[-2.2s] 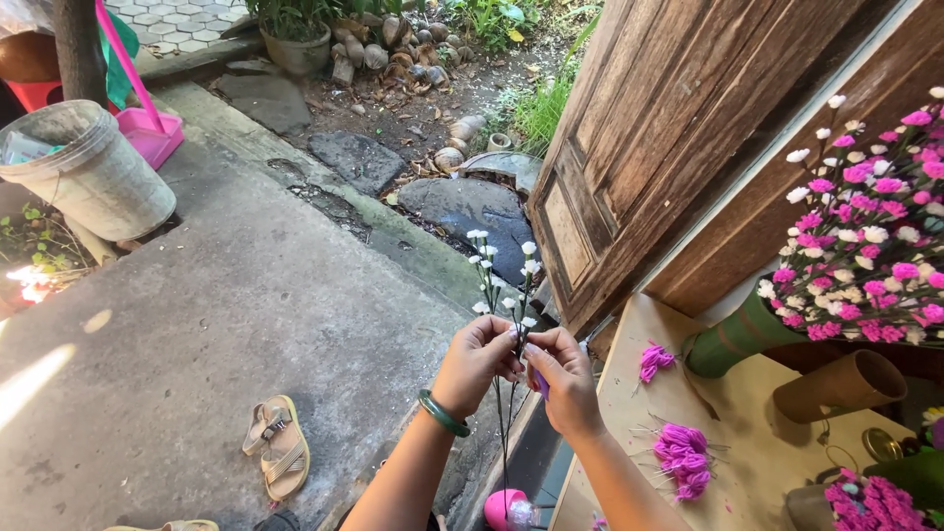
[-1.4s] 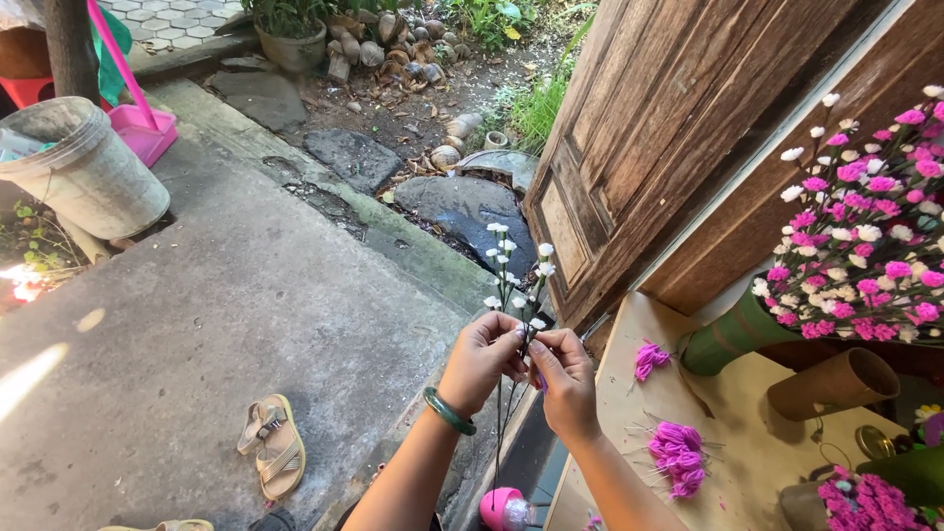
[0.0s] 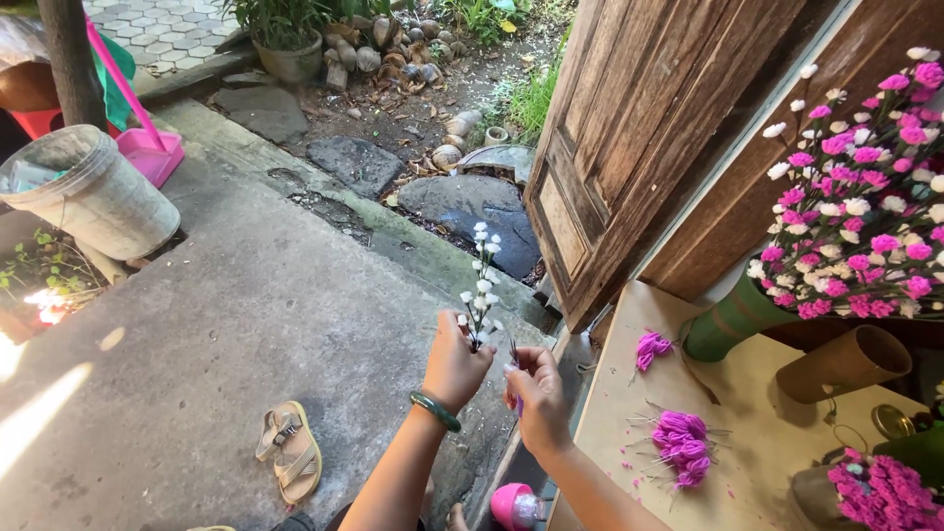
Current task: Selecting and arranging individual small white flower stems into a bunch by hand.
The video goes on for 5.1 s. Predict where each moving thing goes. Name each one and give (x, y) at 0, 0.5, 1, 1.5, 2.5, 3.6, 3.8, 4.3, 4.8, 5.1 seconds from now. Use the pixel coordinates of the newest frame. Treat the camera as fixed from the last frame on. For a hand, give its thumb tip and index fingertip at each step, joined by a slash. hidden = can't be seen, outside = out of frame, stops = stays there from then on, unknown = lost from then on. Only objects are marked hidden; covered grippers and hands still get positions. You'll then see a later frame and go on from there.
sprig of small white artificial flowers: (479, 310) (484, 314) (472, 305) (489, 302) (485, 311) (485, 311) (480, 309) (470, 298) (519, 317) (520, 314)
small purple thread snips: (516, 383) (502, 382) (501, 380) (492, 372) (495, 371) (495, 368) (504, 355) (493, 359) (494, 365) (499, 366)
left hand: (489, 348)/(468, 326) (450, 320)/(449, 292) (478, 334)/(465, 341) (469, 331)/(477, 331) (482, 334)/(479, 349) (482, 337)/(478, 351) (473, 335)/(479, 342) (474, 331)/(463, 335) (487, 339)/(491, 335) (493, 343)/(494, 346)
right hand: (510, 367)/(514, 360) (497, 370)/(501, 362) (502, 370)/(504, 358) (494, 356)/(494, 346) (495, 358)/(498, 352) (496, 354)/(497, 348) (507, 351)/(508, 347) (493, 362)/(494, 353) (495, 360)/(497, 354) (503, 359)/(502, 353)

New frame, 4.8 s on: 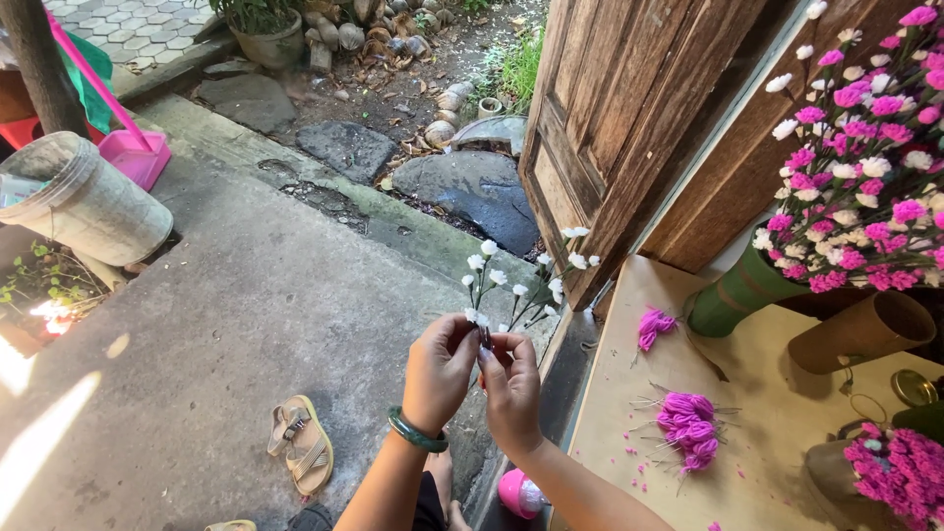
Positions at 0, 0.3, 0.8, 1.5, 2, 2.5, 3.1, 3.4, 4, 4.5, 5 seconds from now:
sprig of small white artificial flowers: (509, 307) (509, 304) (513, 305) (521, 303) (573, 381) (551, 355) (556, 352) (565, 354) (466, 354) (469, 341) (481, 337)
small purple thread snips: (485, 358) (490, 361) (491, 355) (582, 376) (599, 322) hidden hidden hidden (530, 360) (529, 349) (530, 336)
left hand: (476, 333)/(480, 328) (482, 337)/(483, 340) (483, 339)/(488, 335) (478, 329)/(479, 329) (509, 358)/(503, 369) (509, 348)/(499, 360) (522, 351)/(518, 358) (524, 349)/(517, 356) (499, 347)/(488, 334) (501, 331)/(497, 318) (517, 328)/(514, 317)
right hand: (486, 354)/(488, 347) (493, 354)/(493, 346) (497, 350)/(495, 339) (595, 361)/(604, 348) (593, 303)/(591, 296) (537, 363)/(536, 341) (545, 355)/(544, 339) (552, 350)/(552, 337) (533, 373)/(532, 355) (523, 360)/(527, 342) (528, 346)/(534, 329)

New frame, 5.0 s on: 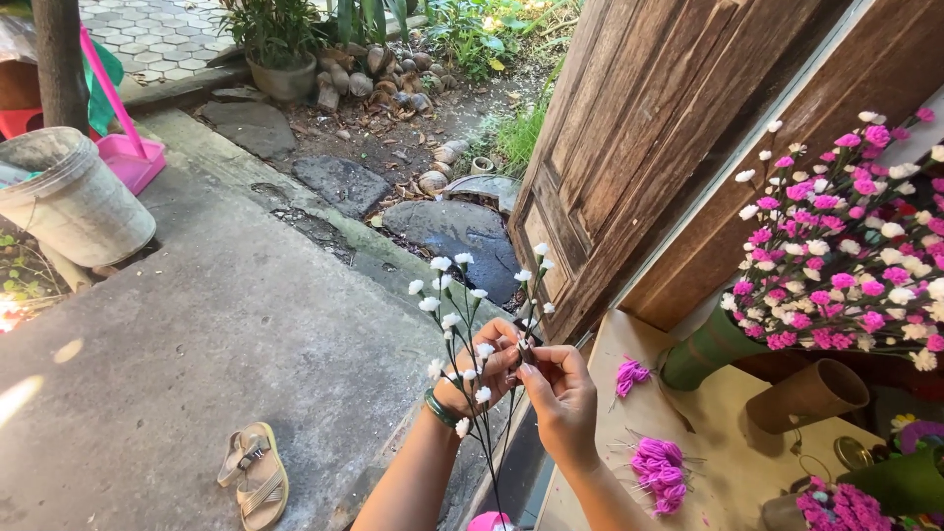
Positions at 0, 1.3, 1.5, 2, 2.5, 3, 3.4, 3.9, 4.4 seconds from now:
sprig of small white artificial flowers: (482, 358) (479, 353) (483, 355) (489, 356) (494, 358) (497, 351) (524, 360) (551, 372) (558, 373)
small purple thread snips: (528, 361) (531, 361) (531, 362) (531, 362) (529, 362) (561, 385) (542, 417) (520, 453) (521, 437)
left hand: (517, 353)/(515, 343) (515, 353)/(517, 346) (515, 351)/(519, 347) (522, 355)/(520, 353) (520, 360)/(516, 355) (506, 350)/(498, 327) (518, 353)/(506, 323) (521, 362)/(521, 366) (520, 364)/(517, 372)
right hand: (525, 370)/(531, 356) (531, 371)/(533, 359) (532, 372)/(536, 360) (529, 370)/(534, 360) (528, 370)/(532, 364) (532, 386)/(517, 379) (497, 413)/(491, 423) (509, 414)/(495, 424) (510, 404)/(499, 393)

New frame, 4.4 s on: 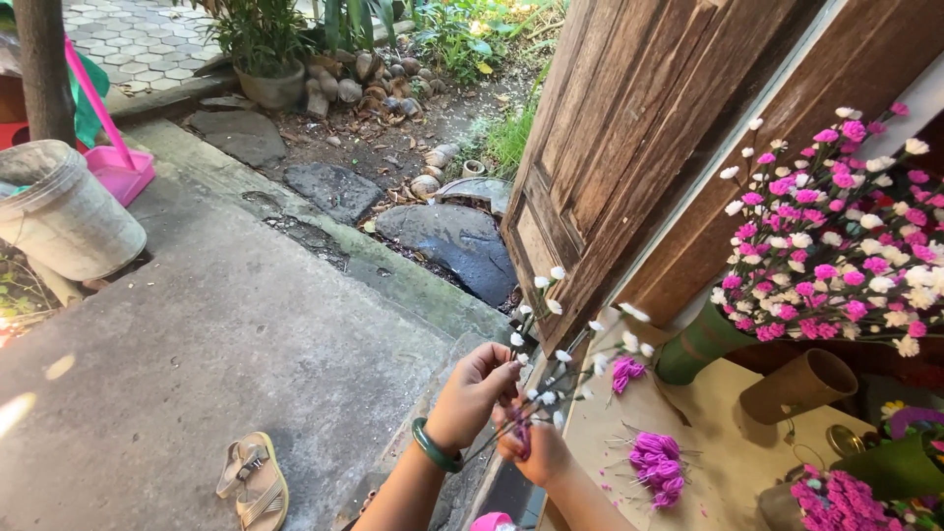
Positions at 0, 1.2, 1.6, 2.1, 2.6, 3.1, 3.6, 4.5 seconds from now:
sprig of small white artificial flowers: (555, 372) (510, 327) (515, 331) (518, 332) (525, 333) (533, 337) (537, 347) (502, 312)
small purple thread snips: (521, 437) (503, 403) (504, 402) (506, 402) (510, 400) (517, 400) (516, 406) hidden
left hand: (517, 364)/(514, 372) (484, 350)/(481, 361) (491, 354)/(485, 366) (493, 356)/(491, 368) (497, 358)/(496, 369) (503, 368)/(501, 374) (506, 377)/(506, 384) (479, 352)/(485, 343)
right hand: (509, 404)/(497, 394) (501, 377)/(498, 374) (505, 375)/(502, 374) (508, 375)/(506, 373) (515, 373)/(512, 375) (519, 381)/(520, 380) (524, 386)/(521, 387) (535, 446)/(506, 399)

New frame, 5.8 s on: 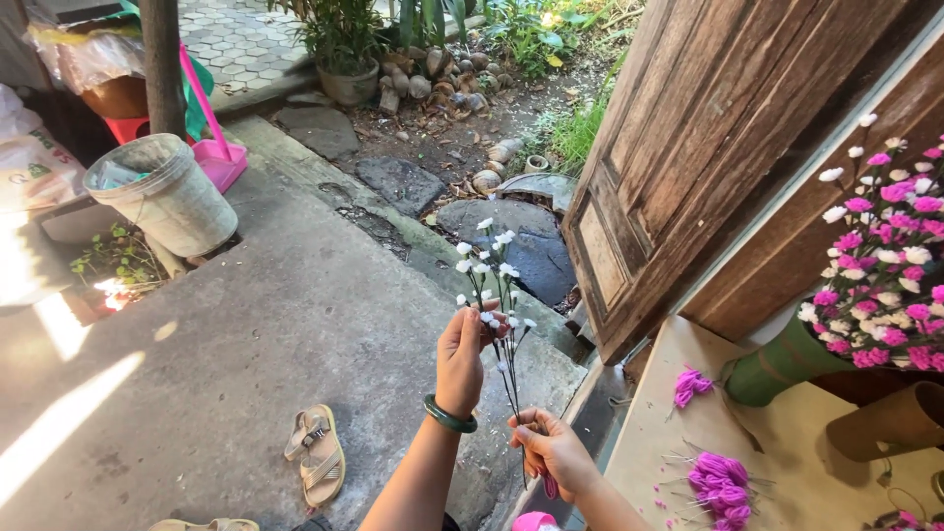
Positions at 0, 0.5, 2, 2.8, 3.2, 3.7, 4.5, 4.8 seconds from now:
sprig of small white artificial flowers: (496, 314) (517, 313) (489, 333) (476, 324) (465, 339) (507, 308) (520, 313) (527, 309)
small purple thread snips: (549, 479) (552, 472) (552, 471) (515, 423) (494, 396) (518, 368) (535, 365) (538, 361)
left hand: (472, 312)/(497, 305) (431, 308)/(410, 289) (455, 334)/(463, 338) (480, 338)/(483, 347) (464, 338)/(461, 349) (506, 312)/(507, 316) (524, 318)/(525, 323) (527, 316)/(530, 326)
right hand: (518, 427)/(514, 426) (527, 419)/(523, 414) (523, 429)/(519, 427) (521, 392)/(508, 393) (495, 358)/(479, 349) (519, 347)/(520, 338) (536, 338)/(531, 328) (538, 335)/(536, 325)

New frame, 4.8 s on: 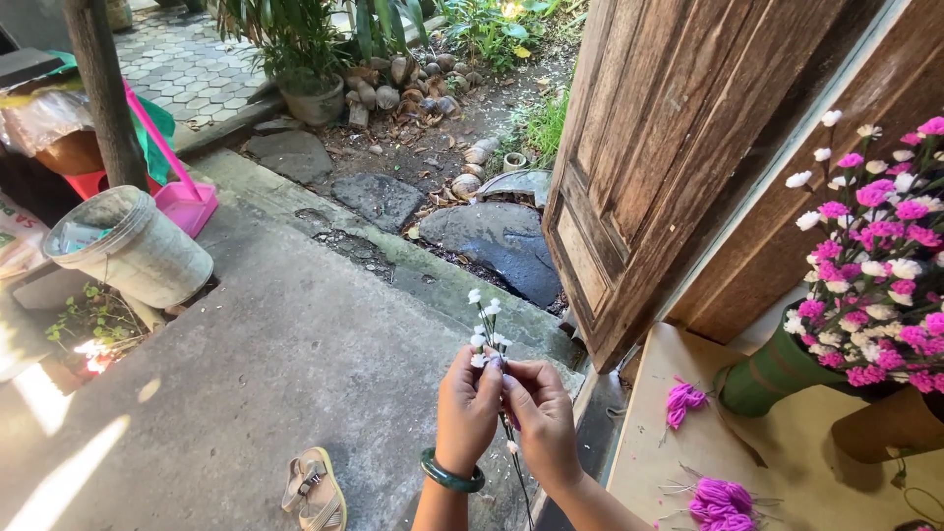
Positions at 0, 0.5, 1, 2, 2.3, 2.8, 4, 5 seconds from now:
sprig of small white artificial flowers: (493, 354) (495, 354) (493, 348) (508, 370) (509, 373) (514, 372) (534, 426) (547, 451)
small purple thread snips: (510, 410) (513, 408) (522, 405) (507, 425) (507, 425) (513, 425) (563, 478) hidden
left hand: (493, 363)/(497, 374) (501, 365)/(504, 373) (488, 370)/(484, 369) (490, 385)/(486, 387) (491, 386)/(486, 390) (491, 389)/(488, 395) (480, 375)/(457, 347) (495, 410)/(496, 403)
right hand: (508, 381)/(505, 368) (514, 378)/(507, 372) (520, 378)/(515, 367) (505, 398)/(497, 384) (508, 397)/(498, 387) (510, 398)/(503, 393) (552, 446)/(537, 404) (570, 471)/(582, 421)

